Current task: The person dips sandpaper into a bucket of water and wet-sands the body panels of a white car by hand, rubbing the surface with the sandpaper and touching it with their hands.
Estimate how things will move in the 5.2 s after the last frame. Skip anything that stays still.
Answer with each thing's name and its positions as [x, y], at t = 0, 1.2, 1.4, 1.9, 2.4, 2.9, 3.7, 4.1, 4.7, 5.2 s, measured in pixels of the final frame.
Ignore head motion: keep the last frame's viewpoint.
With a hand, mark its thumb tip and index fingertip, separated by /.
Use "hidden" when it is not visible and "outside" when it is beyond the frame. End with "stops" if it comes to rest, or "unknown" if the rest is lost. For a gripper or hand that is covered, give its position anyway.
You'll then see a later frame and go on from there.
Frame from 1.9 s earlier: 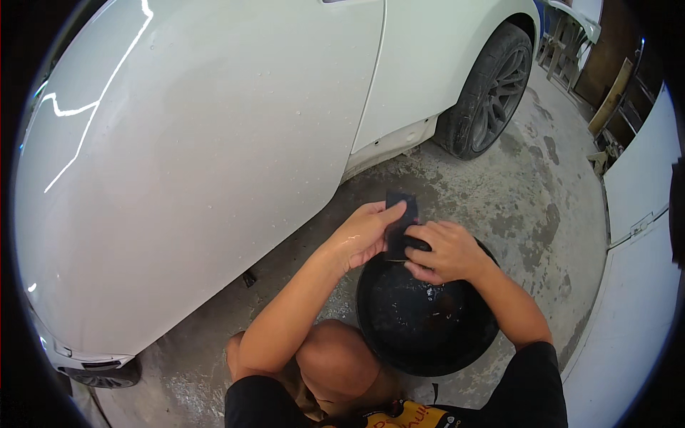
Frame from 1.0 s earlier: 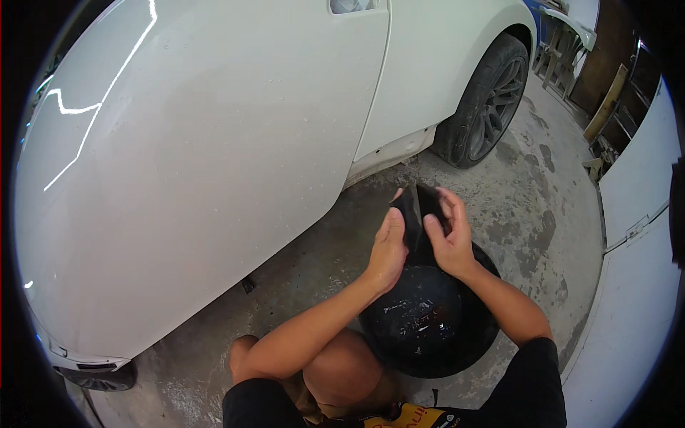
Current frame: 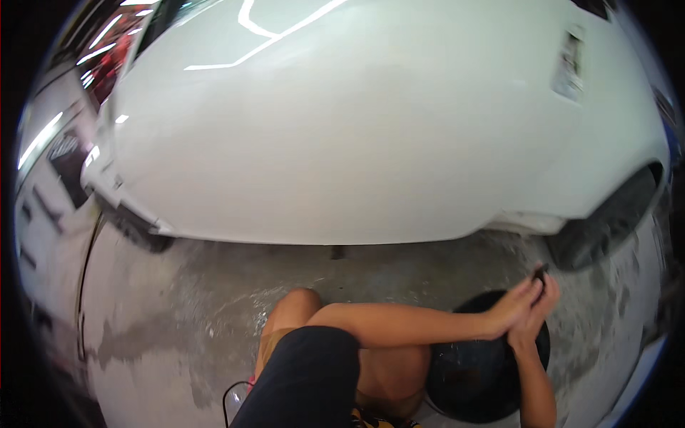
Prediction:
dark sandpaper sheet: [539, 276] hidden hidden [441, 175] [135, 124] [134, 158] [152, 159] [175, 162] [174, 176] [201, 189]
left hand: [535, 280]/[544, 271] [513, 275]/[498, 277] [478, 267]/[463, 268] [314, 160]/[286, 127] [156, 159]/[145, 168] [207, 171]/[190, 164] [189, 185]/[182, 184] [185, 194]/[181, 192] [181, 226]/[182, 225] [179, 241]/[181, 240]
right hand: [528, 290]/[546, 275] [487, 351]/[489, 327] [497, 342]/[498, 323] [465, 192]/[448, 184] [139, 122]/[130, 123] [140, 155]/[133, 162] [158, 152]/[152, 168] [179, 156]/[174, 171] [180, 173]/[177, 189] [208, 199]/[207, 202]

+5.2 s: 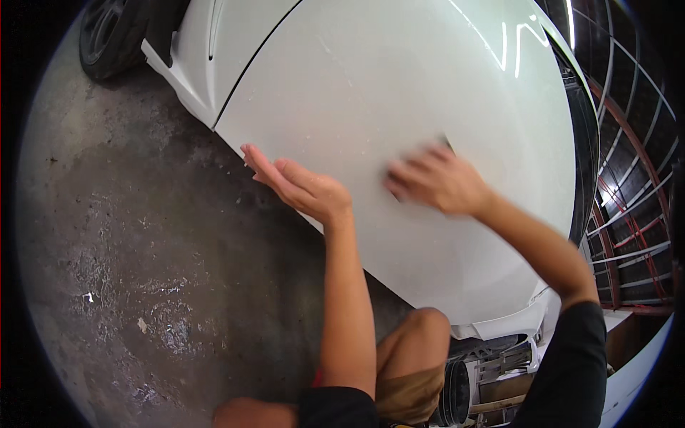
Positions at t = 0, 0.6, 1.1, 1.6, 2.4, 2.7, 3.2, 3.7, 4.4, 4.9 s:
dark sandpaper sheet: [416, 171] [368, 137] [365, 175] [367, 211] [334, 206] [274, 122] [271, 134] [306, 167] [413, 290] [419, 295]
left hand: [279, 163]/[250, 146] [251, 172]/[225, 160] [223, 185]/[207, 178] [166, 208]/[156, 199] [151, 222]/[139, 210] [165, 216]/[147, 203] [164, 213]/[144, 199] [223, 192]/[197, 173] [282, 220]/[243, 176] [332, 242]/[314, 190]
right hand: [408, 188]/[394, 181] [359, 152]/[344, 141] [357, 190]/[338, 180] [361, 225]/[341, 215] [322, 209]/[307, 195] [267, 146]/[252, 126] [263, 156]/[247, 136] [305, 196]/[292, 179] [404, 297]/[396, 291] [410, 301]/[405, 294]

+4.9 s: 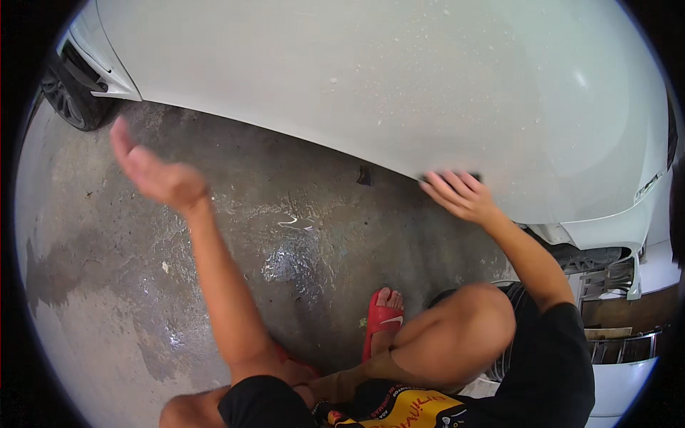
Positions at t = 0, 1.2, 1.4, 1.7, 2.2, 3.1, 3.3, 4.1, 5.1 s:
dark sandpaper sheet: [452, 180] [420, 157] [299, 120] [492, 201] [499, 203] [438, 170] [537, 207] hidden [563, 219]
left hand: [134, 151]/[117, 122] [141, 156]/[132, 134] [221, 106]/[212, 77] [165, 116]/[153, 83] [300, 9]/outside [345, 192]/[378, 178] [355, 218]/[383, 212] [434, 241]/[450, 236] [276, 187]/[280, 180]
right hand: [441, 190]/[427, 180] [410, 170]/[389, 162] [295, 142]/[275, 128] [472, 203]/[461, 201] [484, 212]/[471, 209] [433, 199]/[421, 186] [519, 226]/[514, 217] [461, 316]/[463, 316] [552, 206]/[562, 214]

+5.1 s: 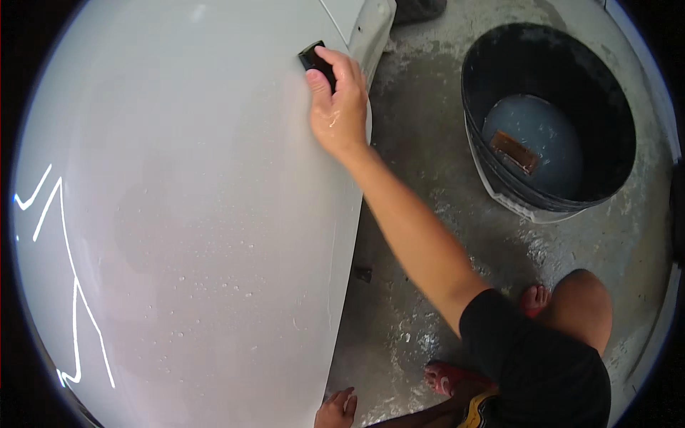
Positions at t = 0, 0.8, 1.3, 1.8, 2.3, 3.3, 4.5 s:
dark sandpaper sheet: [319, 64] [318, 98] [314, 45] [311, 86] [336, 242] [327, 60] [341, 133]
left hand: [358, 395]/[355, 386] [374, 354]/[372, 344] [373, 354]/[371, 346] [377, 350]/[374, 343] [373, 361]/[370, 351] [375, 370]/[371, 361] [372, 366]/[368, 359]
right hand: [306, 101]/[311, 72] [307, 130]/[316, 103] [306, 81]/[313, 52] [304, 107]/[315, 80] [323, 234]/[334, 213] [329, 81]/[339, 61] [336, 128]/[349, 113]

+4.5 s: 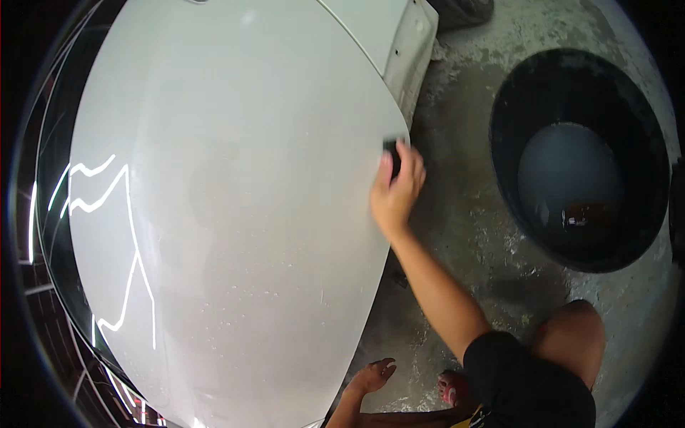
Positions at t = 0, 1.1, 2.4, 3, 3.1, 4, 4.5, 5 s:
dark sandpaper sheet: [394, 157] [307, 383] [415, 146] [271, 276] [293, 376] [456, 175] [428, 126] [391, 74]
left hand: [396, 367]/[395, 358] [369, 398]/[372, 390] [363, 384]/[366, 377] [356, 391]/[357, 382] [376, 381]/[377, 373] [399, 395]/[398, 392] [398, 361]/[390, 341] [449, 272]/[422, 249]
right hand: [389, 152]/[403, 137] [317, 375]/[313, 367] [398, 164]/[409, 153] [287, 270]/[286, 251] [289, 365]/[282, 362] [481, 214]/[459, 185] [583, 162]/[571, 145] [447, 85]/[421, 109]

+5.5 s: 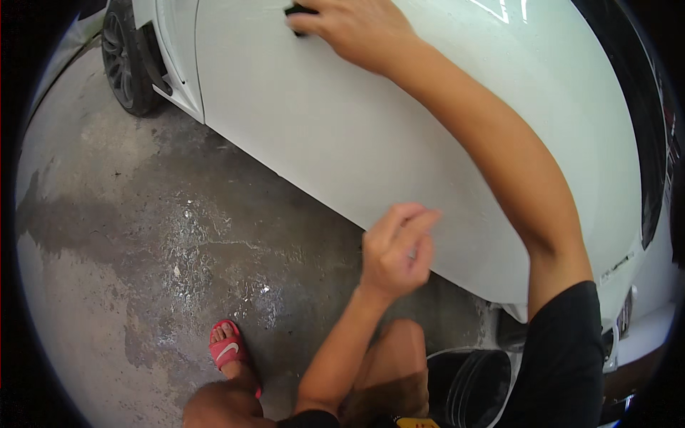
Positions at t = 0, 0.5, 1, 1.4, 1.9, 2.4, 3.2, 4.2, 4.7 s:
dark sandpaper sheet: [304, 17] [291, 39] [314, 79] [451, 219] [456, 248] [426, 248] [347, 191] [502, 228] [330, 88]
left hand: [407, 227]/[423, 214] [320, 157]/[325, 144] [284, 169]/[287, 158] [215, 210]/[213, 199] [164, 214]/[160, 200] [155, 223]/[152, 208] [188, 231]/[188, 215] [247, 174]/[251, 160] [235, 178]/[235, 165]
right hand: [328, 69]/[304, 42] [314, 71]/[291, 69] [334, 113]/[317, 112] [427, 226]/[414, 219] [433, 254]/[426, 246] [409, 256]/[398, 248] [345, 208]/[324, 202] [491, 234]/[477, 234] [333, 109]/[313, 106]

